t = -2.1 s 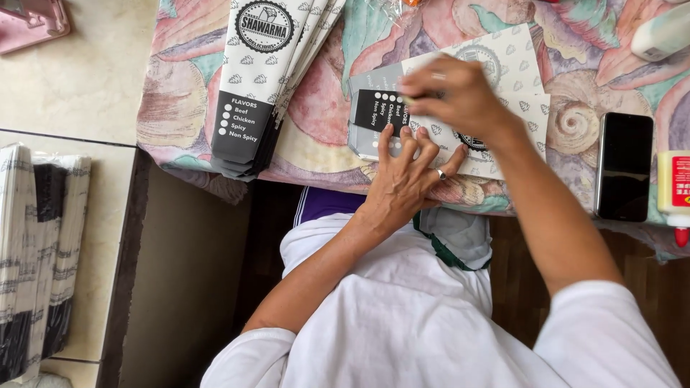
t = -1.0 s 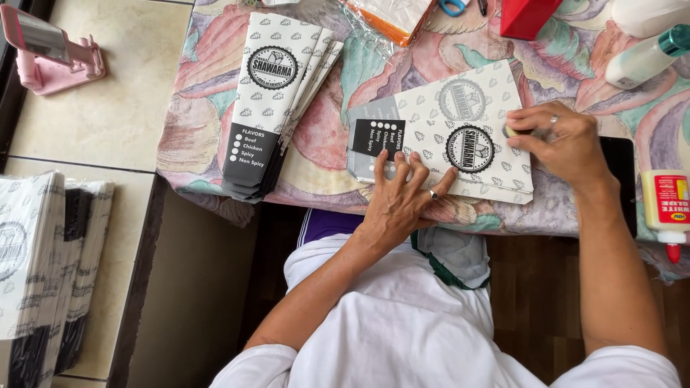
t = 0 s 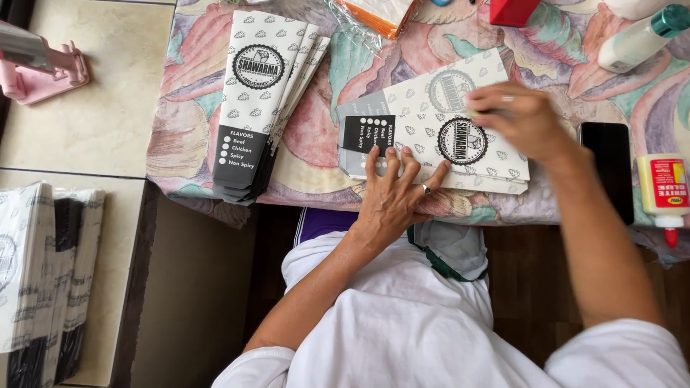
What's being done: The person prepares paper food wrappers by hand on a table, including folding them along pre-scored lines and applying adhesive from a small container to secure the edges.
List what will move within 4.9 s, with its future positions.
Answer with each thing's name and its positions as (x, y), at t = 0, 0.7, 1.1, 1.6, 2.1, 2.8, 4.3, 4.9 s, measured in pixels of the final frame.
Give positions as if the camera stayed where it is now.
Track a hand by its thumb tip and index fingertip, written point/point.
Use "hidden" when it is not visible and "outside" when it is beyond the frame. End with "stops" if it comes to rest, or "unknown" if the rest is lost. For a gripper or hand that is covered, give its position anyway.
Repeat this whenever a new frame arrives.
small round yellow-rimmed jar: (475, 109) (355, 116) (424, 114) (407, 121) (453, 110) (552, 119) (539, 97) (491, 113)
left hand: (426, 217)/(447, 163) (423, 215)/(440, 171) (427, 218)/(449, 165) (429, 216)/(447, 165) (433, 218)/(449, 164) (424, 167)/(440, 157) (453, 215)/(457, 160) (452, 209)/(453, 161)
right hand: (474, 123)/(473, 112) (350, 133)/(349, 118) (422, 129)/(422, 119) (407, 130)/(399, 112) (448, 121)/(446, 107) (539, 116)/(545, 111) (528, 105)/(542, 80) (486, 121)/(488, 109)

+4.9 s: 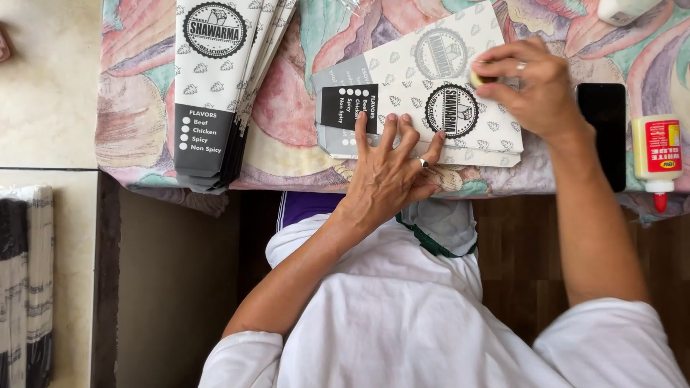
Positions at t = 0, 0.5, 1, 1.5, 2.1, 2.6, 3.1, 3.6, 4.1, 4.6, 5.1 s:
small round yellow-rimmed jar: (482, 75) (501, 80) (330, 96) (529, 70) (547, 72) (548, 71) (552, 72) (554, 74) stops
folded black-and-white shawarma wrapper: (418, 110) (415, 108) (423, 106) (422, 108) (423, 110) (363, 1) (217, 61) (223, 65) (214, 60) (205, 61) (223, 61)
stack of folded shawarma wrappers: (221, 78) (221, 78) (221, 78) (221, 78) (221, 78) (221, 78) (232, 68) (234, 72) (227, 68) (220, 69) (235, 68)
left hand: (441, 185)/(442, 133) (437, 188)/(436, 132) (429, 189)/(434, 142) (439, 190)/(443, 136) (416, 140)/(429, 134) (299, 39)/outside (266, 107)/(202, 56) (253, 109)/(207, 55) (238, 97)/(193, 50) (257, 99)/(185, 54) (256, 107)/(204, 49)
right hand: (476, 85)/(479, 71) (495, 95)/(496, 73) (329, 111)/(323, 92) (514, 80)/(522, 62) (542, 82)/(545, 54) (543, 82)/(548, 56) (543, 83)/(549, 59) (547, 82)/(553, 58) stops

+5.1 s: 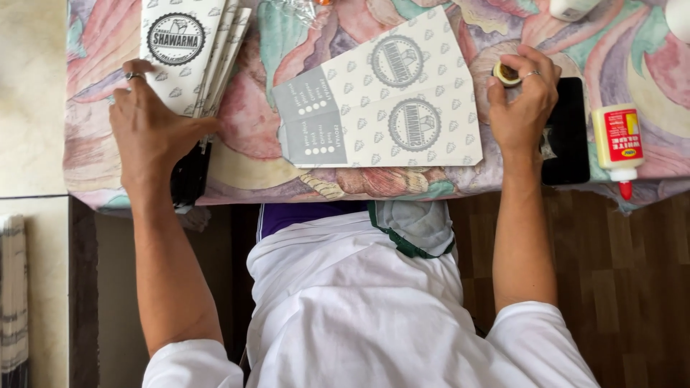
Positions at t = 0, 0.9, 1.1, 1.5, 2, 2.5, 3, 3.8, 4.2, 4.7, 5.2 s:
unfolded grey-and-white shawarma wrapper sheet: (377, 102) (374, 104) (375, 103) (375, 102) (372, 106) (367, 104) (364, 106) (355, 103) (347, 104) (344, 104) (341, 107)
left hand: (214, 125)/(155, 73) (303, 171)/(283, 124) (303, 170)/(285, 111) (311, 173)/(287, 128) (312, 174)/(290, 139) (311, 173)/(294, 145) (311, 170)/(291, 147) (309, 169)/(290, 144) stops
right hand: (494, 80)/(503, 60) (448, 179)/(472, 123) (449, 173)/(471, 131) (450, 171)/(471, 131) (458, 175)/(476, 143) (459, 165)/(471, 146) (457, 165)/(473, 143) (387, 162)/(390, 159) (385, 160)/(388, 155) (345, 164)/(347, 157) (337, 164)/(341, 154)

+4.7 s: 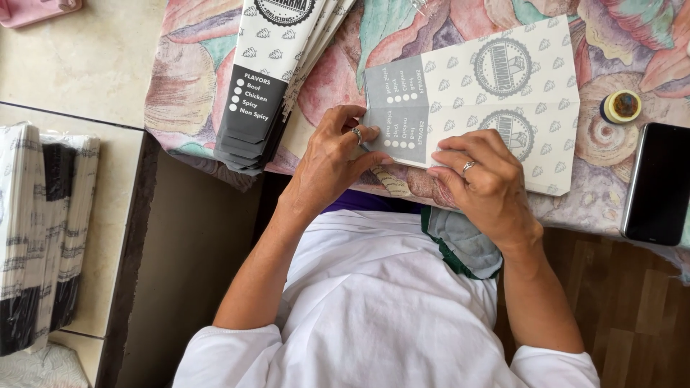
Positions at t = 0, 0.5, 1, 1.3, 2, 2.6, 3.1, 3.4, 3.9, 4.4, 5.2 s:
left hand: (386, 157)/(375, 132) (387, 155)/(373, 132) (387, 159)/(373, 132) (388, 155)/(373, 131) (388, 160)/(372, 132) (389, 158)/(372, 131) (387, 158)/(370, 131) (388, 154)/(372, 131) (387, 146)/(373, 131) (387, 152)/(383, 138) (384, 145)/(377, 146)

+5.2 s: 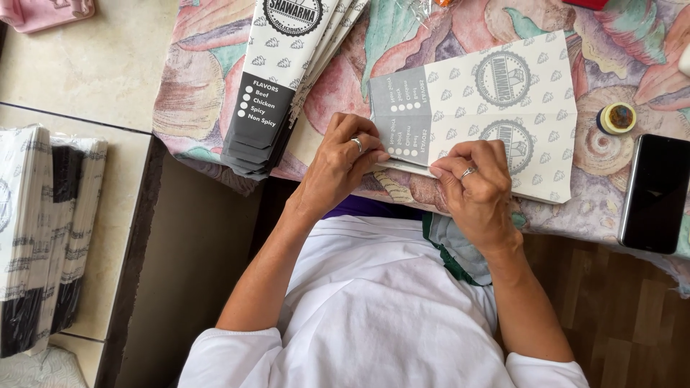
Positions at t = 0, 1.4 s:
left hand: (389, 152)/(381, 153) (410, 162)/(404, 170)

